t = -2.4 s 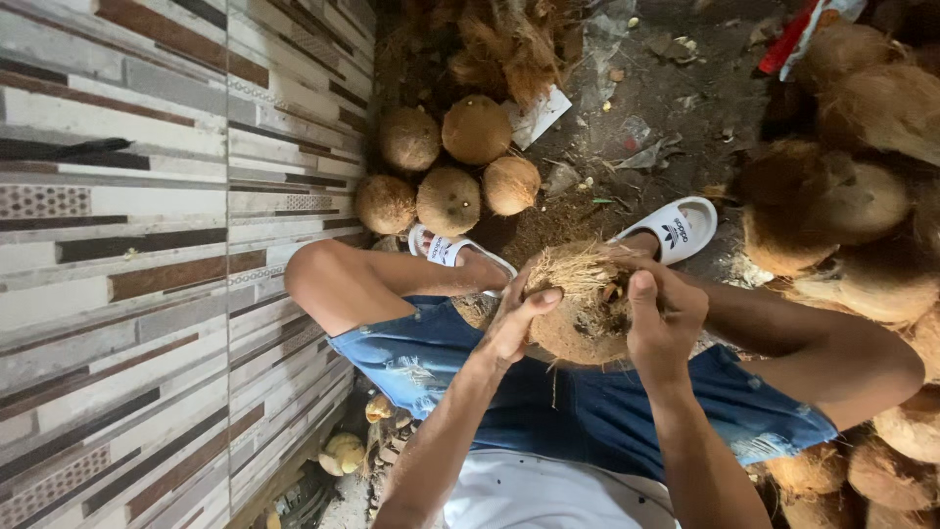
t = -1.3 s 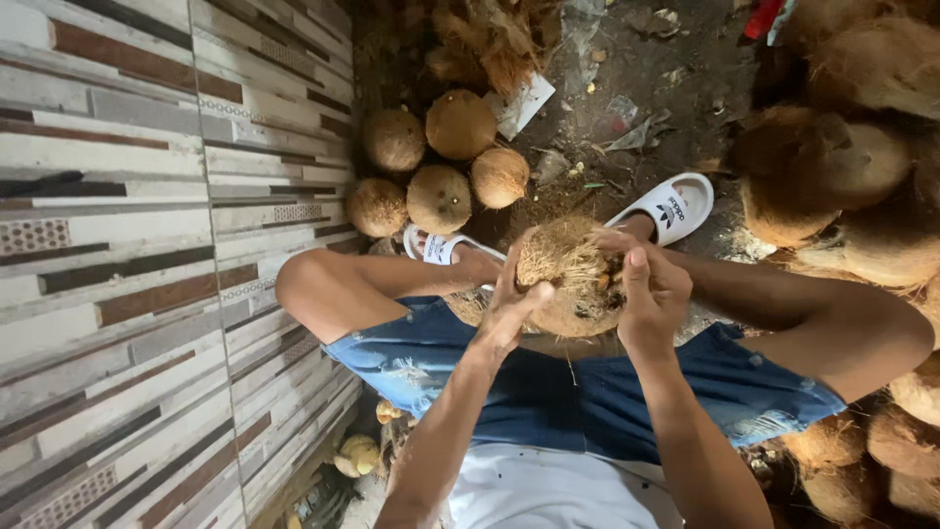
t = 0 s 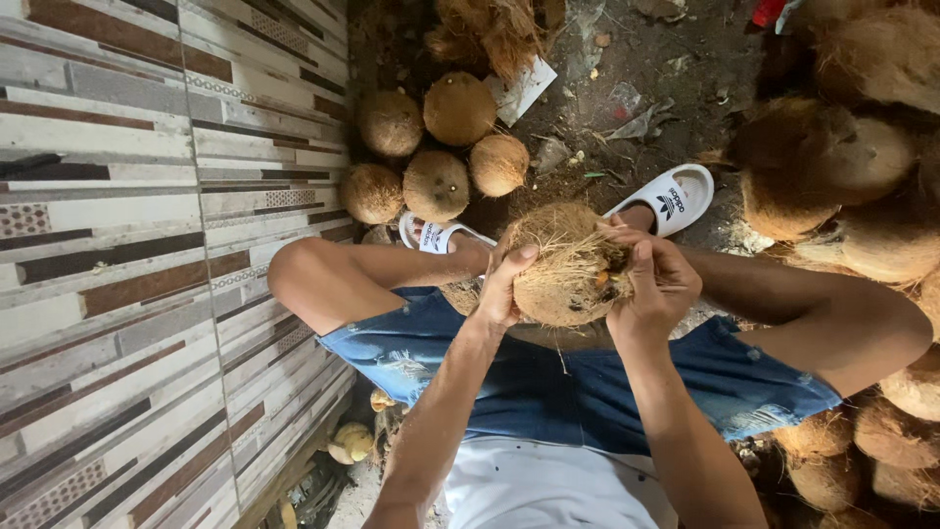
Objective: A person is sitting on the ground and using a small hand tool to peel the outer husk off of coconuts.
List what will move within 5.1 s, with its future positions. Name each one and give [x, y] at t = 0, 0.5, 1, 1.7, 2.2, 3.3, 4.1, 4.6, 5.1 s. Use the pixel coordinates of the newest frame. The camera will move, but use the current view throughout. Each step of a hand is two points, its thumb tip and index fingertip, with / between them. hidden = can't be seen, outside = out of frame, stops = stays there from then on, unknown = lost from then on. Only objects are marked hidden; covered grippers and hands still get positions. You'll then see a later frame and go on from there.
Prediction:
round brown coconut: [566, 266] [566, 273] [570, 276] [574, 275] [575, 272] [568, 277] [571, 296] [585, 295] [577, 289]
left hand: [535, 253]/[514, 232] [543, 252]/[536, 231] [546, 257]/[534, 233] [551, 256]/[541, 228] [539, 243]/[564, 245] [519, 250]/[559, 249] [542, 243]/[582, 250] [550, 251]/[580, 263] [548, 245]/[574, 250]
right hand: [640, 245]/[621, 246] [600, 249]/[606, 277] [642, 233]/[643, 295] [626, 244]/[640, 297] [620, 215]/[620, 243] [665, 220]/[636, 262] [566, 298]/[573, 231] [641, 229]/[611, 252] [604, 251]/[587, 246]

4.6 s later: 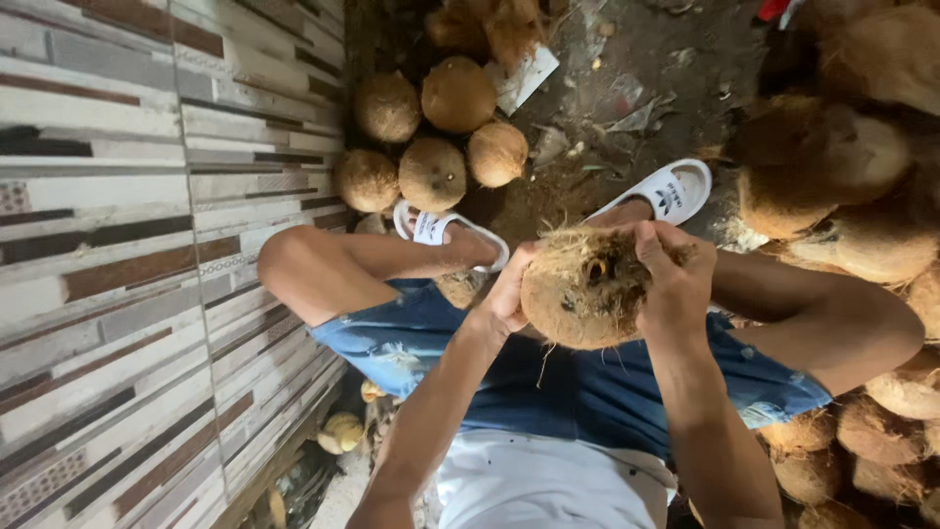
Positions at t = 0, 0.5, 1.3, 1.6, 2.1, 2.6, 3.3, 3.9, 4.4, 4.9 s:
round brown coconut: [585, 288] [577, 282] [582, 255] [578, 261] [586, 261] [590, 277] [588, 280] [567, 299] [578, 294] [581, 265]
tuft of coconut husk fibers: hidden hidden hidden [678, 260] [683, 267] [691, 278] [701, 259] [816, 213] [661, 244] [681, 244]
left hand: [549, 243]/[579, 256] [548, 237]/[573, 243] [528, 231]/[558, 234] [530, 237]/[558, 238] [539, 225]/[570, 225] [541, 226]/[583, 236] [534, 227]/[591, 239] [535, 247]/[561, 261] [512, 211]/[582, 237] [526, 243]/[543, 211]
right hand: [645, 223]/[613, 245] [609, 244]/[590, 238] [645, 235]/[653, 212] [676, 242]/[648, 236] [720, 238]/[681, 253] [669, 265]/[647, 294] [678, 262]/[670, 259] [912, 202]/[860, 204] [640, 225]/[621, 230] [674, 220]/[671, 243]

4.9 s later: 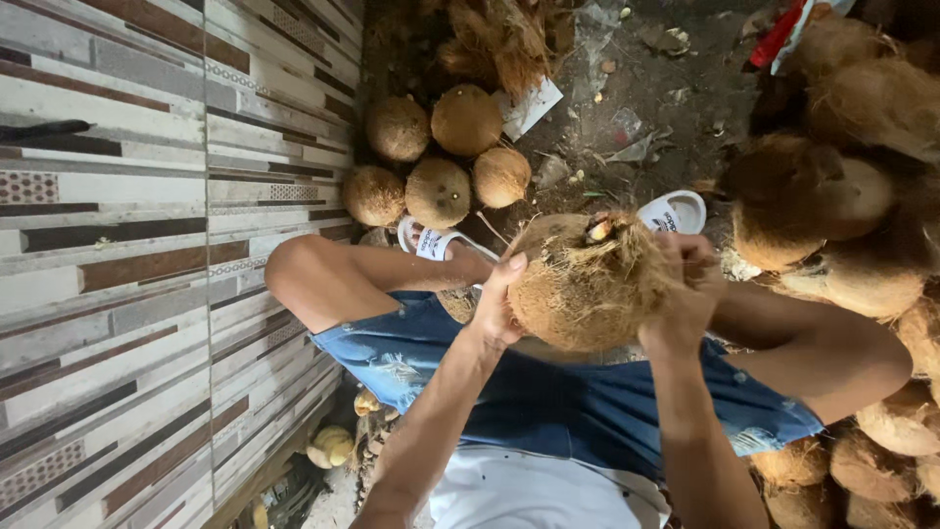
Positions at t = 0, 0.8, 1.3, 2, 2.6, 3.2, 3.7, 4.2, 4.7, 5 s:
round brown coconut: [580, 284] [581, 290] [576, 310] [591, 306] [577, 289] [574, 282] [572, 287] [563, 281] [582, 304] [573, 303]
tuft of coconut husk fibers: [676, 267] [691, 246] [652, 282] [694, 273] [674, 293] [675, 287] [682, 292] [667, 300] [682, 340] [670, 328]
left hand: [528, 260]/[545, 231] [539, 278]/[538, 236] [549, 284]/[560, 245] [538, 280]/[579, 242] [554, 282]/[532, 237] [549, 279]/[537, 225] [537, 290]/[526, 238] [532, 288]/[545, 230] [517, 262]/[565, 251] [534, 282]/[550, 265]
right hand: [669, 245]/[665, 266] [650, 230]/[649, 245] [598, 269]/[617, 301] [660, 249]/[650, 280] [655, 270]/[633, 267] [697, 269]/[676, 258] [691, 267]/[654, 275] [702, 264]/[670, 290] [681, 317]/[644, 347] [664, 317]/[631, 322]

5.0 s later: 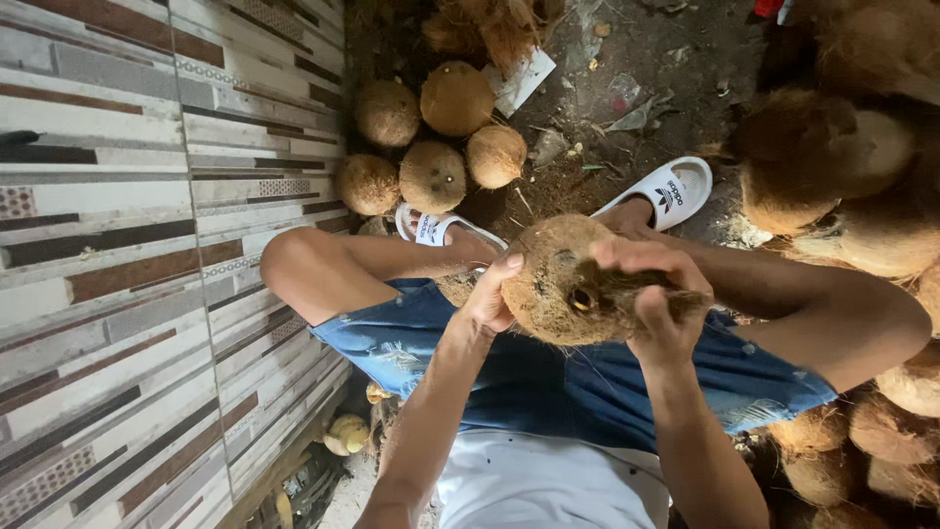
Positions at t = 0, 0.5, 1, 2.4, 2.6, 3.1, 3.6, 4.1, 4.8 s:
round brown coconut: [567, 279] [566, 281] [564, 274] [552, 269] [537, 266] [531, 259] [555, 253] [557, 262] [560, 238]
tuft of coconut husk fibers: [664, 301] [675, 288] [656, 305] [696, 259] [697, 240] [643, 258] [685, 267] [672, 282] [722, 284]
left hand: [528, 260]/[546, 241] [521, 243]/[561, 255] [509, 255]/[550, 254] [478, 234]/[530, 227] [487, 237]/[525, 220] [469, 246]/[511, 217] [479, 216]/[513, 220] [524, 239]/[537, 226] [521, 213]/[537, 206]
right hand: [656, 291]/[624, 297] [749, 261]/[715, 307] [583, 311]/[609, 289] [728, 215]/[700, 224] [683, 212]/[664, 226] [600, 298]/[615, 262] [631, 279]/[669, 294] [623, 297]/[648, 332] [673, 284]/[680, 293]

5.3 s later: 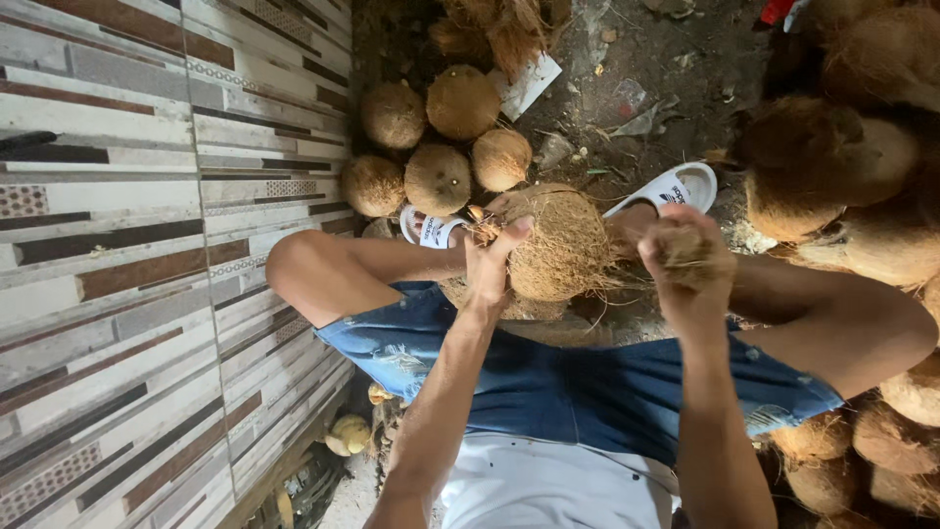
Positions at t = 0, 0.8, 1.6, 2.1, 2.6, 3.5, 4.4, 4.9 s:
round brown coconut: [549, 244] [537, 238] [558, 253] [561, 242] [484, 243] [485, 216] [384, 15] [406, 46]
tuft of coconut husk fibers: [684, 253] [657, 202] [676, 229] [788, 197] [717, 186] [536, 48] hidden hidden
left hand: [529, 230]/[474, 237] [516, 235]/[492, 198] [500, 231]/[562, 222] [501, 248]/[529, 223] [430, 245]/[456, 213] [484, 198]/[456, 197] [398, 39]/outside [393, 30]/[377, 31]
right hand: [633, 250]/[652, 217] [633, 189]/[640, 224] [740, 196]/[712, 210] [880, 192]/[857, 192] [664, 186]/[675, 175] [508, 59]/[530, 81] [386, 28]/[416, 45] [411, 79]/[429, 36]

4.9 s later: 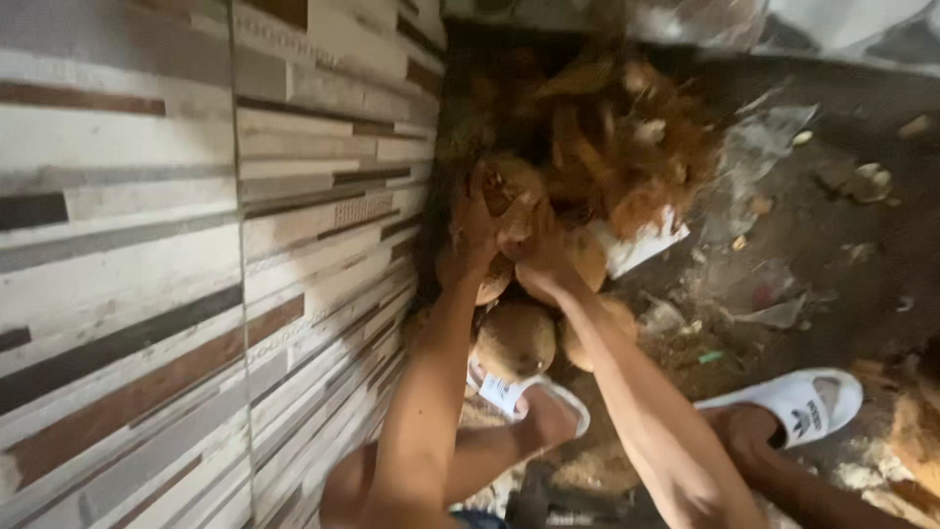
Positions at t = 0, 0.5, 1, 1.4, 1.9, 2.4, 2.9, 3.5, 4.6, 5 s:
left hand: [497, 189]/[471, 170] [552, 254]/[525, 224] [723, 281]/[699, 263] outside outside outside outside [710, 423]/[677, 362] outside outside
right hand: [508, 242]/[537, 190] [525, 326]/[532, 293] [765, 294]/[801, 270] outside outside outside outside outside outside outside

